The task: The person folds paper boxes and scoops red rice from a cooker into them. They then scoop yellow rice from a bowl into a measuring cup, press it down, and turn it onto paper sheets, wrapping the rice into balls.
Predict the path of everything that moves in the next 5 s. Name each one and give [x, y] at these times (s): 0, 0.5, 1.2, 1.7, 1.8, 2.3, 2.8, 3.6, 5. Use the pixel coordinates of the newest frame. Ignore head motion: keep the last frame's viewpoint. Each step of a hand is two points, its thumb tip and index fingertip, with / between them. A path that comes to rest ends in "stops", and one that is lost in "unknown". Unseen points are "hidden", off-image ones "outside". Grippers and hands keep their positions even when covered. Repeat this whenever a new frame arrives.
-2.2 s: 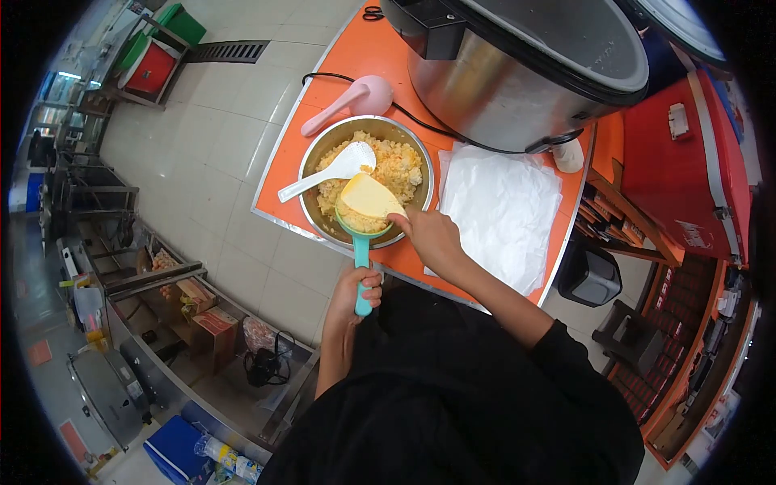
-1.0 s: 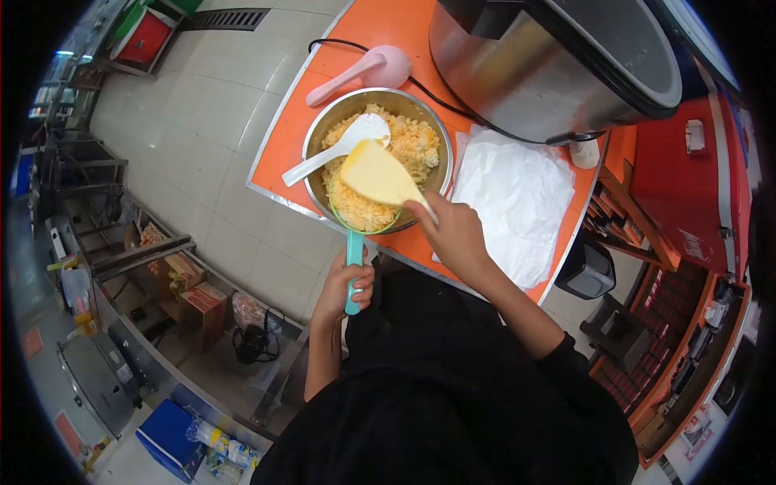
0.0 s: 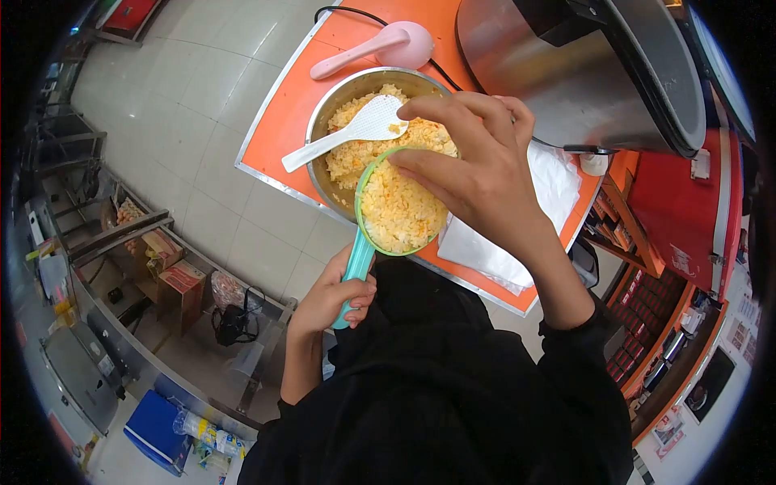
teal measuring scoop: [393, 216] [398, 211] [402, 191] [532, 208] [532, 199] [525, 206] [385, 174] [395, 178] [395, 178]
molded yellow rice portion: [403, 204] [409, 198] [411, 174] [542, 206] [534, 203] [512, 209] [534, 228] stops
left hand: [374, 290]/[376, 258] [378, 281]/[381, 256] [419, 265]/[417, 263] [500, 262]/[498, 228] [496, 257]/[493, 216] [479, 255]/[476, 214] [462, 234]/[473, 217] [475, 268]/[480, 250] [522, 278]/[534, 242]
right hand: [419, 173]/[414, 164] [431, 152]/[437, 140] [475, 213]/[456, 203] [560, 224]/[547, 232] [561, 213]/[557, 220] [545, 234]/[552, 230] [428, 237]/[437, 203] [511, 298]/[517, 287] [532, 192]/[539, 174]

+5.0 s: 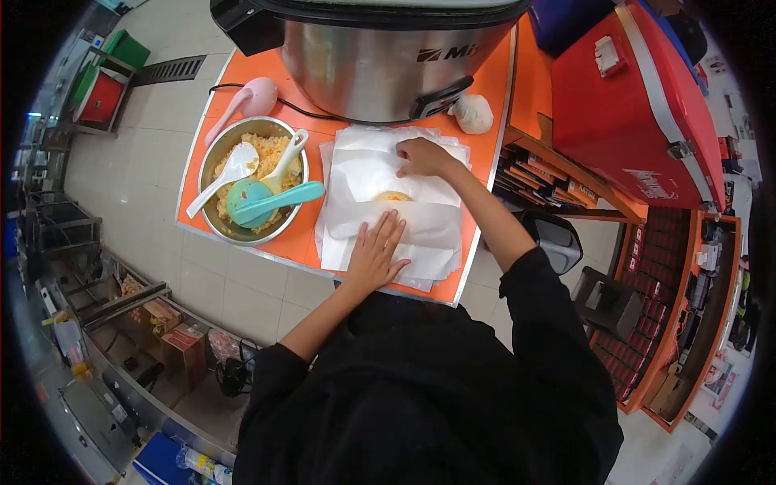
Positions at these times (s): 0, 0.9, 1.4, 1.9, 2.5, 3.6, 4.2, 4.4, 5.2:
teal measuring scoop: [259, 202] [259, 202] [259, 202] [259, 202] [259, 202] [259, 202] [286, 119] [305, 106] [280, 193]
pale yellow rice paddle: [280, 171] [280, 171] [280, 171] [280, 171] [280, 171] [280, 171] [229, 205] [233, 195] [213, 228]
white paper wrapper: [393, 204] [395, 225] [398, 212] [399, 213] [412, 205] [484, 79] [478, 83] stops
left hand: [411, 262]/[405, 221] [379, 238]/[374, 216] [369, 212]/[370, 200] [376, 217]/[385, 192] [418, 236]/[396, 192] [247, 259]/[232, 243] [274, 174]/[260, 160] [262, 184]/[252, 169] [215, 224]/[199, 227]
right hand: [402, 174]/[406, 155] [394, 246]/[401, 218] [423, 225]/[443, 196] [421, 224]/[420, 215] [426, 203]/[425, 189] [434, 113]/[441, 99] [285, 128]/[302, 124] [304, 113]/[320, 107] [267, 177]/[279, 169]

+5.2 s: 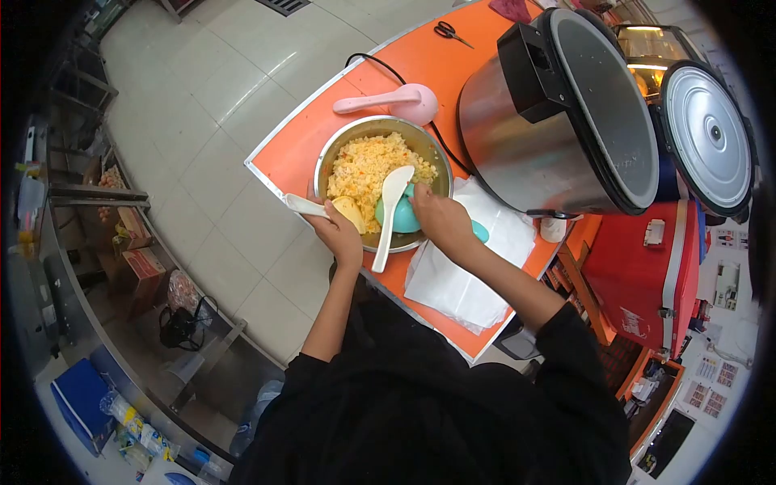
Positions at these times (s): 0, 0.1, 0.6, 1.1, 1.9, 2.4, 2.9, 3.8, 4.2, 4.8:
teal measuring scoop: [403, 212] [403, 217] [417, 226] [437, 198] [446, 169] [384, 143] [366, 165] [337, 173] [347, 179] [399, 212]
pale yellow rice paddle: [336, 212] [336, 209] [350, 213] [358, 204] [402, 258] [402, 258] [402, 258] [389, 234] [436, 236] [445, 202]
white rice paddle: [392, 200] [392, 200] [392, 200] [392, 200] [392, 200] [419, 202] [455, 209] [461, 86] stops
steel bowl of yellow rice: [383, 183] [385, 185] [402, 197] [410, 200] stops
molded yellow rice portion: hidden hidden hidden [433, 208] [465, 155] [406, 128] [387, 151] [348, 154] [361, 163] [396, 179]
left hand: [328, 205]/[301, 195] [327, 204]/[300, 193] [343, 202]/[317, 186] [361, 215]/[351, 190] [440, 218]/[436, 224] [388, 196]/[381, 210] [369, 216]/[368, 228] [338, 219]/[336, 232] [357, 233]/[356, 244] [411, 246]/[405, 252]
right hand: [415, 197]/[430, 197] [415, 203]/[428, 200] [418, 212]/[430, 209] [457, 189]/[470, 195] [452, 183]/[431, 178] [428, 240]/[440, 228] [471, 256]/[467, 253] [388, 258]/[404, 247] [445, 254]/[447, 243] [454, 219]/[458, 231]

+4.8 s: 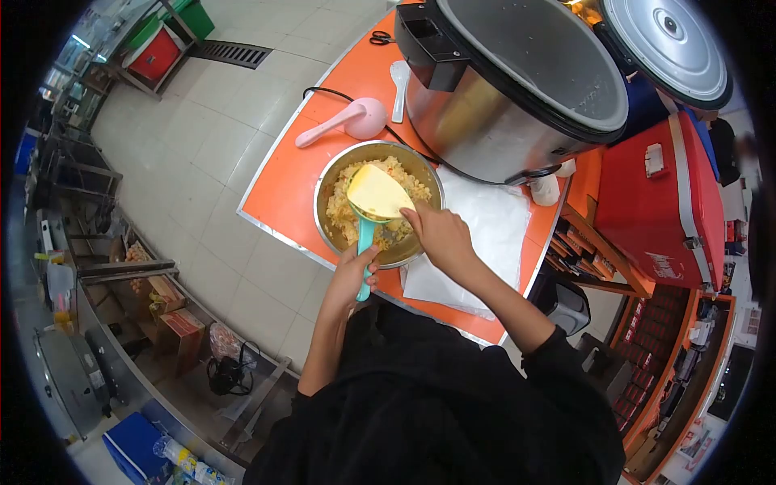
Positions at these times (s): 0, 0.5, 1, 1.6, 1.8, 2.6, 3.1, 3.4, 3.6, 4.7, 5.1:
teal measuring scoop: [367, 218] [367, 209] [364, 213] [330, 221] [326, 222] [362, 207] [365, 204] [361, 206] [364, 207] [436, 229] [480, 242]
pale yellow rice paddle: [381, 195] [401, 173] [383, 192] [386, 223] [369, 225] [411, 177] [413, 191] [398, 206] [408, 171] [408, 235] [408, 235]
molded yellow rice portion: [344, 189] [372, 193] [368, 201] [331, 208] [327, 208] [365, 192] [370, 191] [368, 189] [376, 195] [476, 231] [500, 245]
left hand: [377, 245]/[374, 252] [377, 247]/[374, 252] [373, 247]/[369, 252] [331, 252]/[335, 252] [333, 252]/[337, 251] [371, 250]/[371, 252] [385, 246]/[383, 247] [379, 253]/[375, 250] [373, 258]/[368, 255] [457, 302]/[462, 293] [469, 294]/[473, 261]
right hand: [405, 209]/[420, 219] [420, 187]/[421, 210] [406, 204]/[413, 210] [401, 221]/[411, 206] [385, 220]/[392, 206] [441, 207]/[443, 188] [442, 221]/[441, 222] [427, 225]/[425, 236] [427, 192]/[424, 213] [481, 257]/[458, 269] [520, 260]/[505, 256]

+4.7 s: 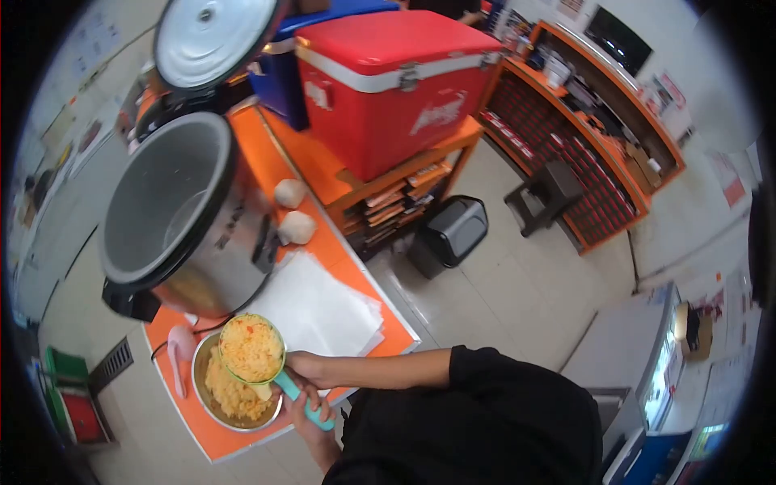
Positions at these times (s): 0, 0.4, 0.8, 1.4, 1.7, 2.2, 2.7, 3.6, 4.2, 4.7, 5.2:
teal measuring scoop: [262, 359] [320, 307] [320, 318] [301, 319] [256, 327] [232, 385] stops
white paper wrapper: [315, 309] [315, 309] [315, 309] [315, 309] [315, 309] [309, 321] [322, 330] [321, 330] [315, 331] [330, 341] [335, 351]
molded yellow rice portion: [252, 348] [315, 303] [310, 312] [302, 328] [297, 337] [297, 337] [297, 337] [297, 337] hidden hidden hidden
left hand: [295, 393]/[296, 382] [339, 353]/[308, 339] [340, 350]/[291, 344] [338, 359]/[287, 351] [319, 388]/[302, 373] [316, 380]/[307, 372] [337, 374]/[316, 369] [292, 374]/[288, 377] [353, 335]/[315, 332] [351, 341]/[320, 335] [339, 370]/[317, 359]
right hand: [272, 356]/[269, 380] [335, 290]/[329, 300] [321, 312]/[326, 297] [308, 331]/[310, 314] [269, 348]/[261, 325] [311, 364]/[308, 358] [364, 364]/[351, 365] [344, 298]/[354, 298] [301, 314]/[292, 310] [323, 334]/[309, 334] [354, 356]/[344, 336]

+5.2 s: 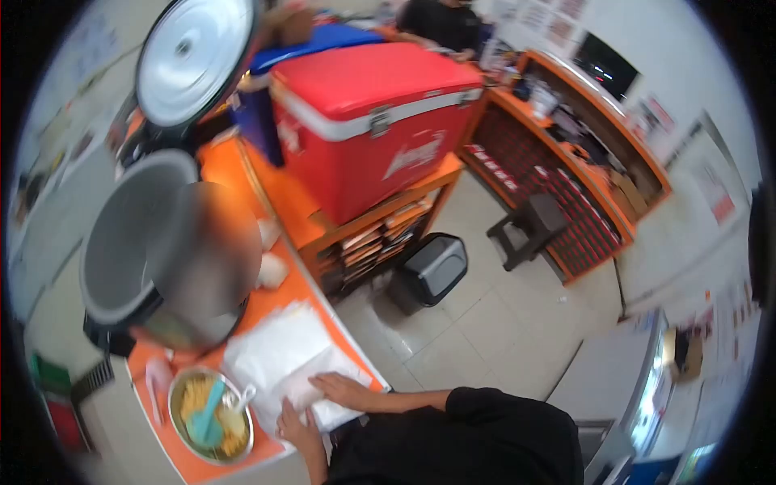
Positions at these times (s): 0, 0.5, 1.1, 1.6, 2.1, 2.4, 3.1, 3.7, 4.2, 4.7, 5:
teal measuring scoop: [206, 422] [206, 422] [206, 422] [206, 422] [206, 422] [206, 422] [206, 422] [201, 431] [192, 420] [222, 441] [217, 433]
white paper wrapper: [306, 393] [298, 383] [303, 383] [299, 380] [289, 365] [283, 357] [294, 215] stops
left hand: [309, 412]/[286, 401] [280, 399]/[267, 383] [288, 395]/[270, 376] [308, 400]/[278, 381] [258, 404]/[246, 366] [274, 363]/[261, 348] [253, 416]/[240, 406] [189, 451]/[187, 445] [204, 468]/[195, 448] [213, 470]/[202, 448] [193, 468]/[184, 444]
right hand: [323, 399]/[313, 380] [309, 364]/[304, 347] [320, 379]/[315, 373] [314, 391]/[305, 361] [291, 370]/[289, 335] [284, 367]/[281, 326] [290, 215]/[294, 202] [203, 431]/[192, 421] [178, 414]/[188, 410] [211, 435]/[222, 431] [201, 425]/[217, 422]

